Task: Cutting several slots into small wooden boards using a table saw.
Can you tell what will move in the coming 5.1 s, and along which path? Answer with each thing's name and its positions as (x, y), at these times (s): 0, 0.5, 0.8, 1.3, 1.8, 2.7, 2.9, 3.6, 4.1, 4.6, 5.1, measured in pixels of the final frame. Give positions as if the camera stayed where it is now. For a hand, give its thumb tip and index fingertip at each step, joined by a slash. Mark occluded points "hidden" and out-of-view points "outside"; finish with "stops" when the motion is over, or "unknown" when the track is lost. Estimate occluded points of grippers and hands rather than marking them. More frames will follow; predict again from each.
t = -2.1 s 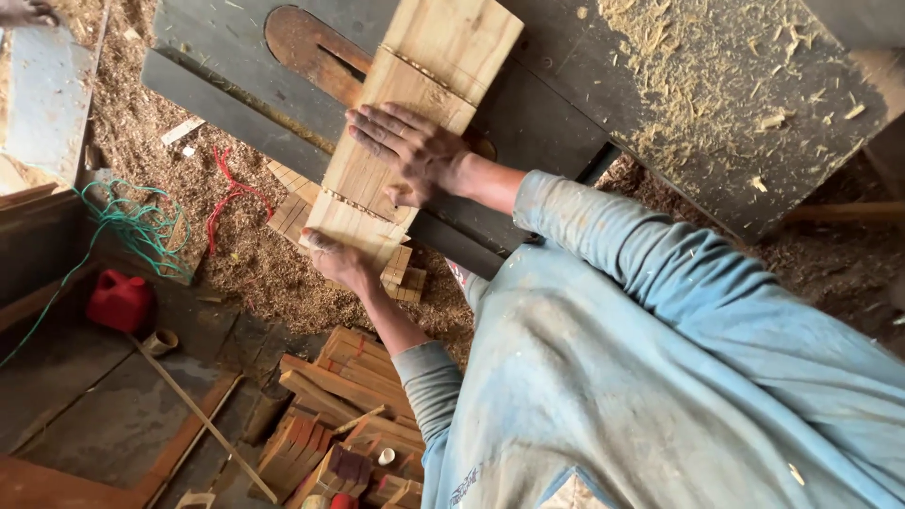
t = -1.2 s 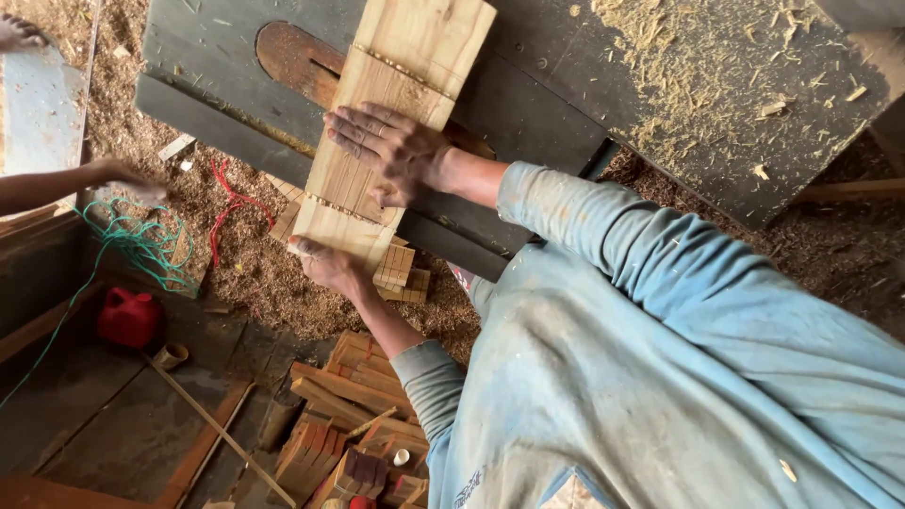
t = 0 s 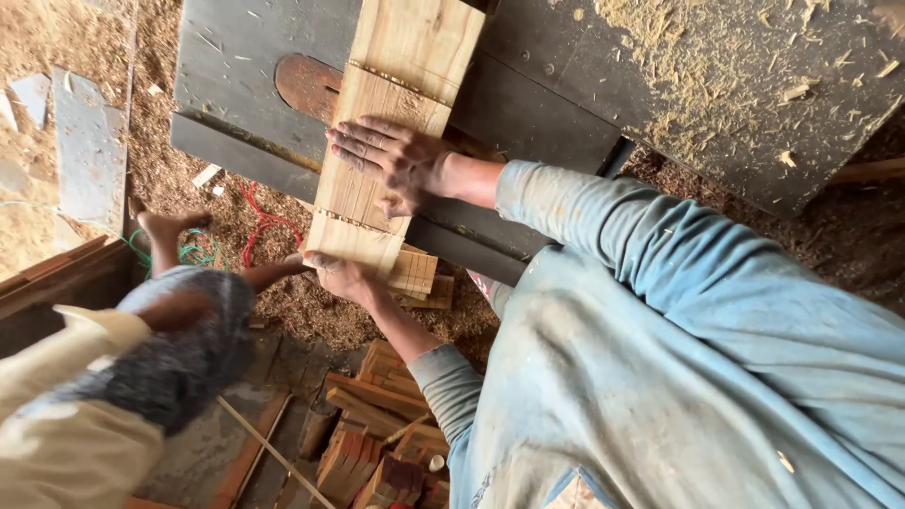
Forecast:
pale notched wooden board: (385, 147) (380, 145) (375, 145) (302, 134) (318, 209) (406, 223) (430, 234) (513, 272) (541, 289) (465, 259) (378, 177)
left hand: (278, 317)/(278, 309) (295, 336)/(306, 323) (301, 317)/(306, 296) (320, 282)/(322, 270) (348, 302)/(360, 290) (368, 320)/(373, 303) (373, 327)/(371, 304) (359, 126)/(294, 107) (528, 231)/(518, 235) (384, 336)/(393, 334) (321, 266)/(342, 261)
right hand: (376, 208)/(337, 141) (376, 212)/(332, 143) (371, 211)/(326, 141) (337, 183)/(267, 147) (350, 262)/(336, 226) (384, 275)/(376, 265) (407, 284)/(409, 272) (512, 294)/(480, 298) (535, 306)/(510, 302) (455, 321)/(416, 313) (415, 208)/(368, 220)

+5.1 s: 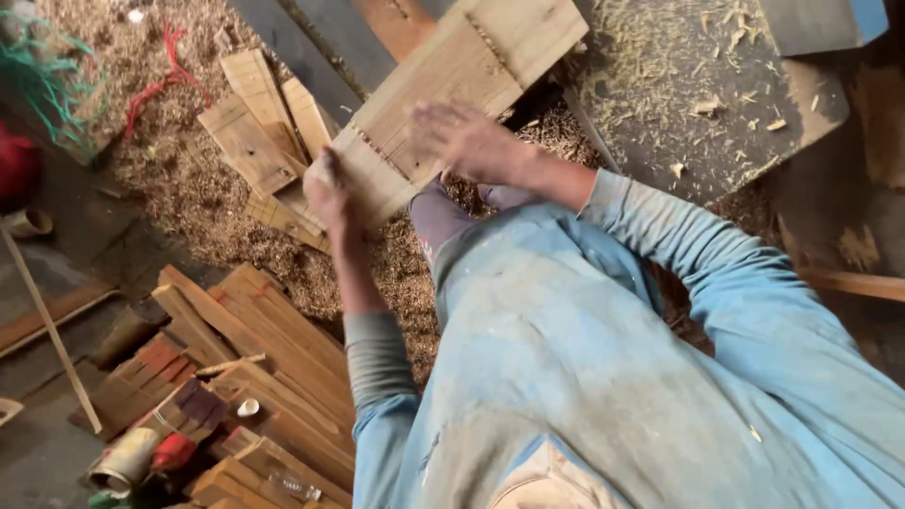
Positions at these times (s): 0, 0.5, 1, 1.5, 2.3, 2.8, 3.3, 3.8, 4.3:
pale notched wooden board: (436, 102) (434, 97) (428, 98) (422, 94) (422, 80) (425, 72) (426, 69) (433, 60) (435, 60)
left hand: (328, 155)/(345, 164) (313, 152)/(331, 170) (318, 157)/(338, 179) (331, 162)/(336, 188) (317, 130)/(339, 156) (313, 122)/(336, 143) (311, 120)/(333, 138) (313, 110)/(334, 145) (313, 108)/(332, 138)
right hand: (453, 150)/(409, 135) (406, 137)/(406, 66) (404, 129)/(408, 63) (406, 122)/(411, 65) (398, 119)/(401, 42) (402, 108)/(396, 44) (408, 104)/(398, 40) (410, 98)/(402, 32) (409, 98)/(407, 31)

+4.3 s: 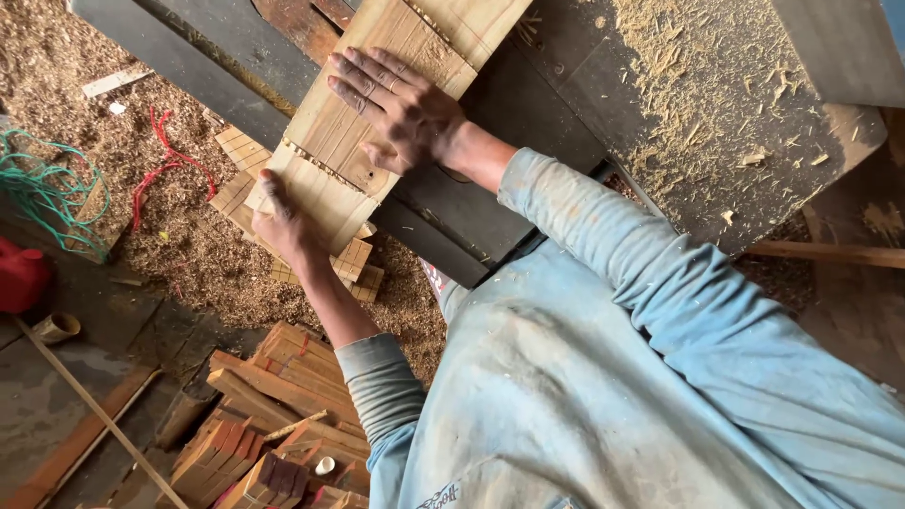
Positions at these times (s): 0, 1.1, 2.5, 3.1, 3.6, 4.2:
pale notched wooden board: (380, 93) (386, 85) (372, 73) (395, 177) (407, 177) (442, 190)
left hand: (263, 174)/(293, 197) (266, 171)/(290, 177) (262, 158)/(276, 159) (303, 247)/(328, 252) (329, 261)/(347, 249) (336, 260)/(350, 252)
right hand: (359, 145)/(339, 74) (365, 141)/(337, 65) (360, 134)/(326, 45) (414, 259)/(368, 195) (390, 220)/(395, 204) (442, 239)/(408, 233)

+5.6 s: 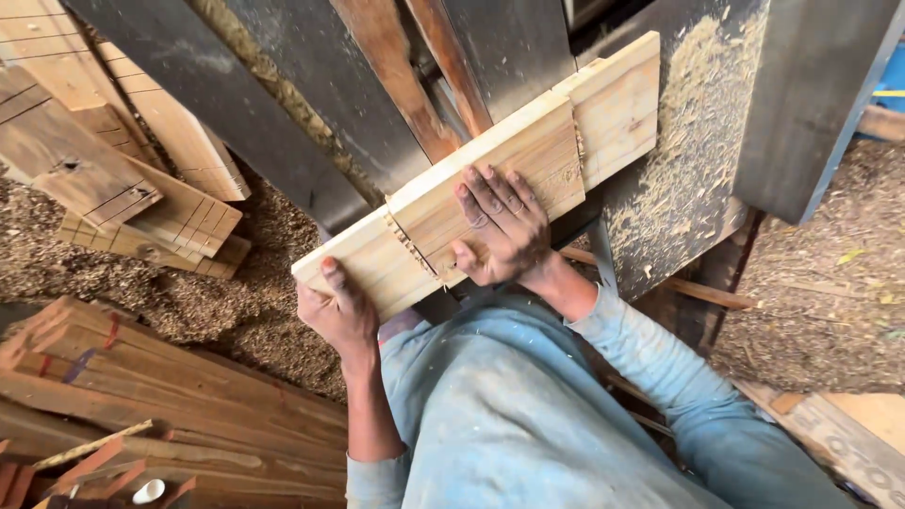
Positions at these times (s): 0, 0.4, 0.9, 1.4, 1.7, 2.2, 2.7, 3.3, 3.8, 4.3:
pale notched wooden board: (486, 191) (482, 177) (496, 191) (508, 170) (514, 164) (510, 156) (516, 165) (517, 164) (502, 132) (466, 124)
left hand: (329, 262)/(337, 258) (324, 269)/(345, 282) (331, 273)/(348, 280) (336, 261)/(346, 272) (344, 254)/(345, 275) (336, 249)/(337, 271) (351, 258)/(347, 276) (356, 258)/(353, 279) (339, 250)/(314, 233) (310, 235)/(292, 223)
right hand: (460, 240)/(463, 182) (452, 231)/(451, 170) (464, 246)/(465, 180) (472, 245)/(487, 164) (476, 236)/(496, 159) (477, 239)/(498, 163) (479, 240)/(504, 167) (487, 236)/(507, 161) (478, 224)/(490, 141) (465, 222)/(476, 149)

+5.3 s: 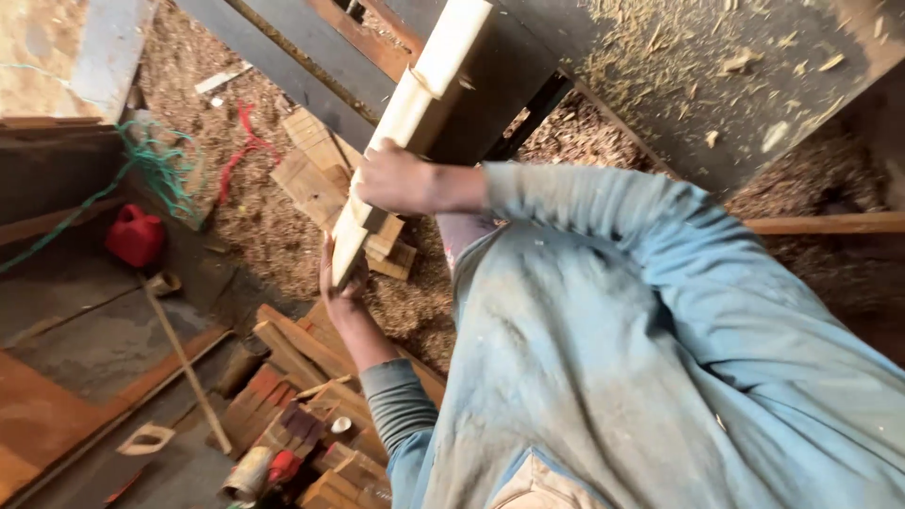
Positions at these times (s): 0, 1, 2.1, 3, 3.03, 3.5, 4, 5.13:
pale notched wooden board: (403, 141) (385, 109) (368, 92) (375, 83) (374, 83) (382, 71) (391, 71) (403, 64)
left hand: (326, 232)/(350, 223) (303, 198)/(342, 212) (300, 179)/(331, 203) (285, 177)/(319, 200) (284, 177)/(319, 200) (287, 173)/(320, 192) (283, 166)/(314, 192) (292, 162)/(319, 192)
right hand: (383, 189)/(374, 182) (365, 149)/(354, 81) (352, 124)/(344, 65) (350, 123)/(330, 60) (351, 121)/(331, 58) (355, 115)/(336, 46) (362, 113)/(347, 42) (373, 108)/(353, 34)

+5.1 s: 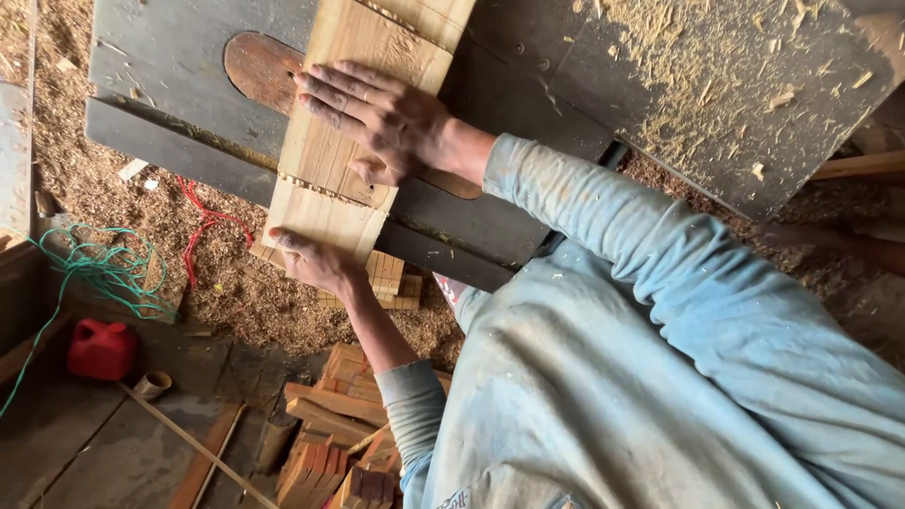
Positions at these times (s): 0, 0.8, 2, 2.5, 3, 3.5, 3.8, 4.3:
pale notched wooden board: (365, 106) (292, 78) (398, 145) (419, 164) (433, 144) (412, 156) (396, 159) (387, 142)
left hand: (274, 235)/(309, 256) (269, 226)/(244, 210) (311, 258)/(337, 239) (345, 273)/(344, 246) (354, 248)/(380, 248) (355, 253)/(373, 249) (353, 250)/(364, 256) (323, 244)/(335, 240)
right hand: (349, 161)/(308, 91) (320, 35)/(239, 47) (358, 212)/(374, 184) (391, 208)/(396, 196) (455, 191)/(401, 161) (418, 191)/(399, 130) (411, 192)/(398, 123) (401, 172)/(380, 134)

